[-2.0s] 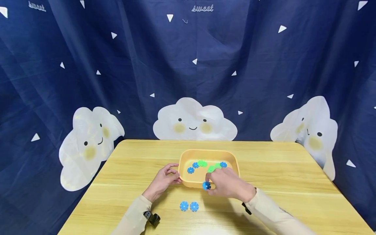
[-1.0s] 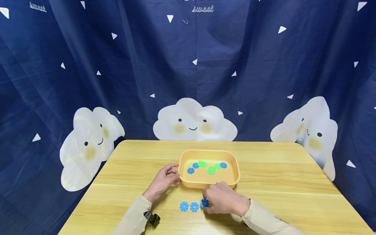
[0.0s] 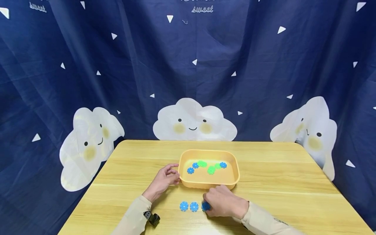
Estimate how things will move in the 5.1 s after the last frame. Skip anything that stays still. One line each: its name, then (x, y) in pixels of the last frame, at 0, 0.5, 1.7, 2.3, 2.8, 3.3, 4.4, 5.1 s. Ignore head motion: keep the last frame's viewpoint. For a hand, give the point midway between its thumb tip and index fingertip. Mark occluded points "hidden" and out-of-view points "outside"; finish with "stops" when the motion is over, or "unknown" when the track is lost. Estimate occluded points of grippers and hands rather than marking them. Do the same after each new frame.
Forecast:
blue snowflake block: (223, 165) (223, 165) (223, 165) (223, 165) (223, 164) (223, 164) (219, 163) (214, 169)
right hand: (209, 209) (208, 211) (224, 164) (221, 164) (224, 166) (224, 167) (219, 166) (214, 173)

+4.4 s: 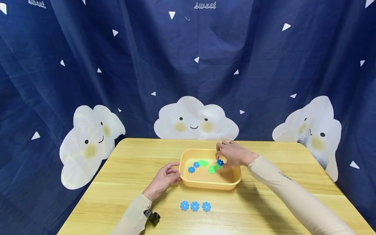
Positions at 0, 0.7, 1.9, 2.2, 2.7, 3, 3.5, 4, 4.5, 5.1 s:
blue snowflake block: (220, 163) (215, 169) (218, 189) (219, 197) (219, 202) (218, 203) (218, 205) (217, 206) stops
right hand: (220, 165) (215, 172) (217, 193) (218, 203) (220, 208) (220, 209) (218, 211) (216, 212) (215, 212) (213, 205)

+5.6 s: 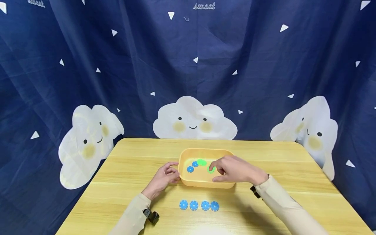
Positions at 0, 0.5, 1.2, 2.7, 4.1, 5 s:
right hand: (215, 181) (201, 162) (192, 161) (190, 172) (191, 172) (194, 167)

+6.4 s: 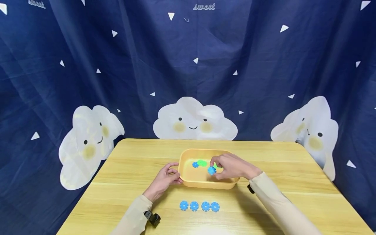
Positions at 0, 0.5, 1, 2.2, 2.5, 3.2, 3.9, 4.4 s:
blue snowflake block: (211, 171) (217, 174) (224, 185) (227, 203) (226, 205) stops
right hand: (212, 172) (217, 177) (225, 187) (226, 206) (226, 208) (226, 210) (224, 207) (227, 185)

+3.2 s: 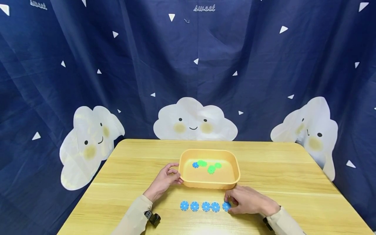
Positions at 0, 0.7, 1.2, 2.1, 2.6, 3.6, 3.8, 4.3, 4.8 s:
right hand: (226, 210) (225, 207) (227, 185) (214, 162) (203, 157) (195, 162) (193, 163) (194, 166) (194, 167)

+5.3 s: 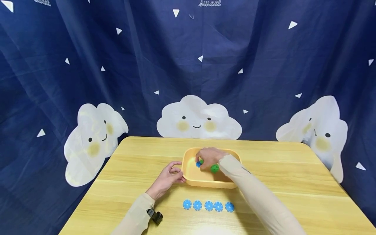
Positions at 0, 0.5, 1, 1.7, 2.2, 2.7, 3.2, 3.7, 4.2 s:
blue snowflake block: (199, 164) (199, 165) (198, 162) (202, 163) (207, 163) (216, 162) (224, 169) (234, 176) (240, 187)
right hand: (198, 167) (198, 168) (198, 166) (200, 166) (205, 165) (215, 165) (224, 171) (233, 179) (240, 189)

